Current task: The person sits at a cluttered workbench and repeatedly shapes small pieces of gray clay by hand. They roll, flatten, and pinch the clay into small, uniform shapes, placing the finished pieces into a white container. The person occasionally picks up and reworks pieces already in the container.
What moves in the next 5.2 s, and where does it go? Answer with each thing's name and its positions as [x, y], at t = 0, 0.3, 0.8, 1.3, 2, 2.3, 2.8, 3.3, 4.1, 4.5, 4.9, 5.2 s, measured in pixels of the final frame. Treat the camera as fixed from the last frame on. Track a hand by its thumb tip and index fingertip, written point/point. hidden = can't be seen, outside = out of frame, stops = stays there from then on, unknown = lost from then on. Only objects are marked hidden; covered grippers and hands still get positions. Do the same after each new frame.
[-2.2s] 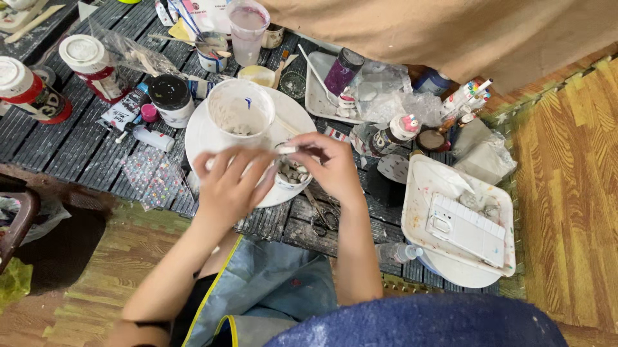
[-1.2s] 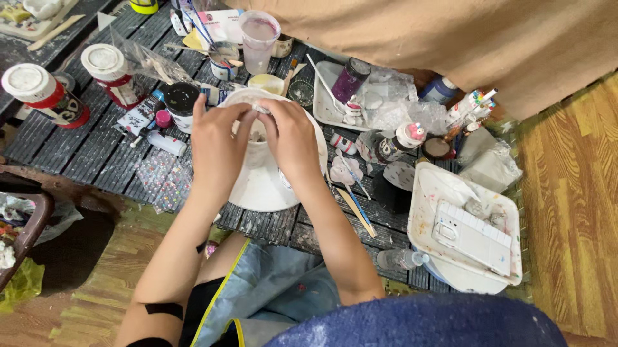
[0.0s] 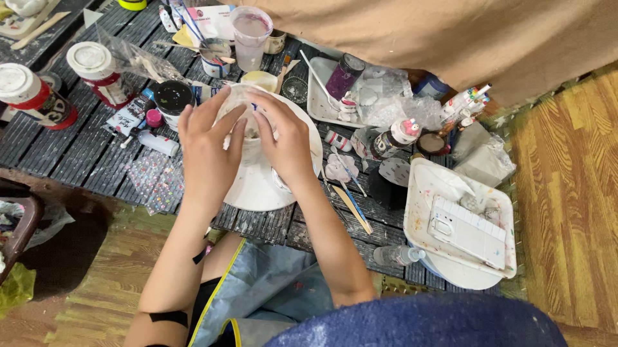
flat clay chip coated in red paint: [348, 102] [348, 102] [349, 102] [320, 127] [278, 195] [281, 196] [290, 189] stops
left hand: [243, 124]/[244, 105] [236, 143]/[234, 130] [233, 177]/[226, 167] [262, 187]/[258, 174] [269, 190]/[270, 182] [276, 194]/[277, 184] [287, 204]/[284, 191] [288, 203]/[289, 187] [290, 201]/[287, 192] [289, 204]/[287, 195] [294, 203]/[291, 186] [293, 206]/[286, 180]
right hand: [257, 114]/[251, 94] [333, 90]/[334, 86] [346, 101]/[350, 99] [326, 136]/[327, 128] [287, 206]/[291, 202] [282, 208]/[288, 195] [297, 202]/[297, 190] [307, 199]/[304, 191] [310, 197]/[309, 193] [303, 200]/[304, 194] [306, 201]/[306, 198] [311, 201]/[311, 195]

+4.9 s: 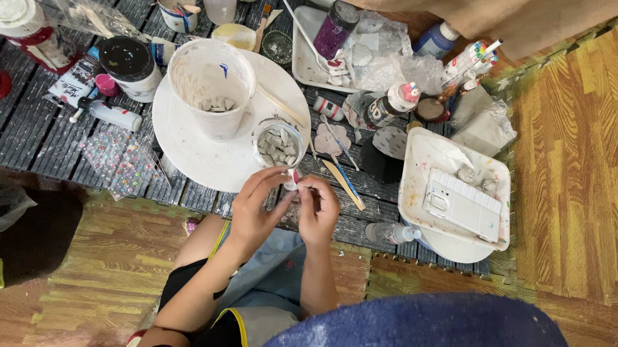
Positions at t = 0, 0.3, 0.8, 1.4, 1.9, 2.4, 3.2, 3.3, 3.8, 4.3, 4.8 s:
flat clay chip coated in red paint: [292, 179] [290, 183] [291, 189] [286, 184] [281, 182] [285, 178] [287, 178] [284, 184] [281, 186] [287, 190] [266, 178]
left hand: [291, 194]/[287, 177] [290, 197]/[282, 169] [291, 198]/[290, 181] [287, 198]/[282, 192] [285, 193]/[274, 188] [287, 196]/[283, 181] [284, 196]/[287, 180] [284, 198]/[288, 175] [282, 201]/[284, 170] [285, 205]/[292, 177] [266, 182]/[269, 168]
right hand: [304, 187]/[303, 184] [309, 186]/[308, 179] [305, 186]/[302, 182] [296, 187]/[297, 185] [308, 190]/[311, 195] [291, 194]/[294, 183] [291, 190]/[295, 188] [293, 190]/[295, 187] [290, 194]/[292, 190] [304, 185]/[305, 183] [311, 182]/[301, 183]

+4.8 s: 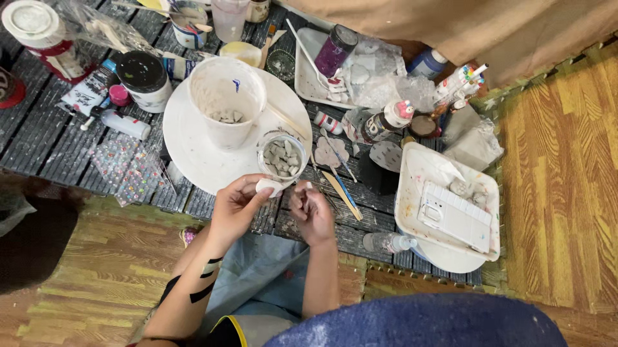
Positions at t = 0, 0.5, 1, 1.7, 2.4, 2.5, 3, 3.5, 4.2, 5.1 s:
flat clay chip coated in red paint: [268, 187] [247, 179] [244, 178] [253, 179] [252, 178] [252, 179] [251, 180] [248, 177] [245, 180] [256, 181]
left hand: [269, 191]/[272, 177] [247, 181]/[249, 170] [244, 180]/[246, 169] [253, 183]/[255, 173] [254, 181]/[256, 172] [254, 182]/[256, 171] [253, 182]/[255, 173] [249, 183]/[251, 171] [249, 183]/[249, 170] [258, 185]/[258, 172]
right hand: [311, 192]/[302, 193] [299, 191]/[293, 210] [275, 219]/[273, 222] [342, 147]/[344, 151] [334, 152]/[334, 143] [333, 152]/[334, 143] [335, 150]/[338, 147] [348, 144]/[351, 141] [343, 145]/[343, 138] [347, 156]/[350, 152]

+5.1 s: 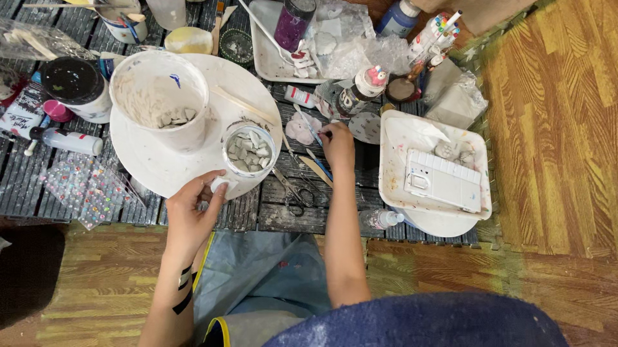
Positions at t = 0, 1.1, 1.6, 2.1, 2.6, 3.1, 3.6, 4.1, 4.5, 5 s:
flat clay chip coated in red paint: [220, 183] [218, 188] [199, 189] [197, 190] [197, 190] [210, 198] outside outside outside [136, 76]
pale pink dried paint scrap: [302, 128] [338, 136] [321, 168] [316, 166] [312, 164] [314, 141] [160, 233] outside hidden hidden
left hand: [223, 187]/[221, 173] [221, 191]/[219, 177] [204, 191]/[199, 177] [201, 191]/[196, 178] [201, 192]/[196, 178] [214, 201]/[212, 187] outside outside outside [123, 89]/[98, 80]
right hand: [322, 135]/[325, 131] [358, 123]/[350, 129] [316, 166]/[321, 167] [262, 180]/[270, 169] [300, 154]/[304, 149] [300, 132]/[307, 134] [181, 208]/[159, 209] outside [3, 279]/outside [154, 73]/[150, 55]

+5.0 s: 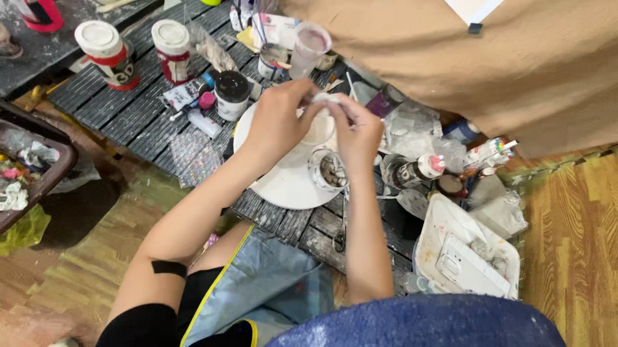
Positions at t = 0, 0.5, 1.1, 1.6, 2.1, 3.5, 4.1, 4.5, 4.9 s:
flat clay chip coated in red paint: [325, 99] [317, 95] [321, 113] [318, 115] hidden hidden hidden hidden hidden
left hand: [321, 103]/[314, 93] [308, 102]/[308, 91] [325, 130]/[319, 113] [307, 121]/[305, 110] [301, 137]/[306, 115] [282, 214]/[285, 201] [272, 191]/[274, 183] [271, 198]/[274, 192] [283, 198]/[291, 188]
right hand: [330, 102]/[333, 92] [325, 103]/[330, 93] [330, 104]/[334, 95] [322, 123]/[324, 106] [336, 165]/[340, 154] [340, 112]/[346, 102] [397, 127]/[398, 126] [377, 134]/[381, 128] [379, 129]/[383, 125]

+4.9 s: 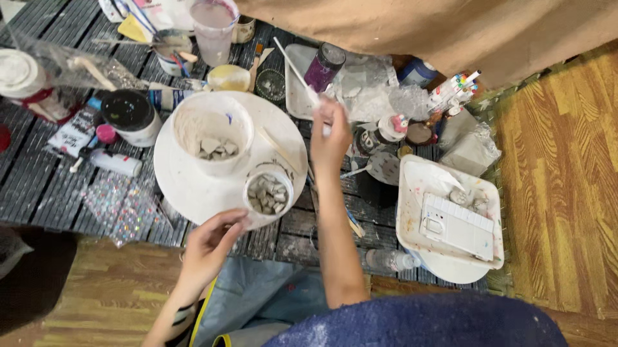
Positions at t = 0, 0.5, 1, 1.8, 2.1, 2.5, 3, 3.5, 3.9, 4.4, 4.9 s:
flat clay chip with dark red patch: [323, 118] [241, 214] [245, 211] [259, 218] [263, 221] [261, 218] [258, 215] [263, 219] [262, 218] [246, 223] [244, 222]
left hand: [238, 229]/[243, 213] [227, 223]/[243, 205] [235, 224]/[247, 208] [242, 226]/[260, 221] [247, 228]/[264, 225] [244, 227]/[260, 222] [236, 221]/[258, 221] [249, 232]/[259, 214] [249, 232]/[259, 215] [245, 240]/[244, 204] [242, 241]/[238, 204]
right hand: [318, 113]/[321, 106] [248, 233]/[254, 218] [249, 230]/[249, 222] [278, 215]/[278, 211] [297, 213]/[296, 209] [274, 220]/[274, 209] [294, 212]/[293, 206] [275, 207]/[271, 202] [273, 210]/[271, 207] [284, 216]/[278, 207] [261, 235]/[261, 227]

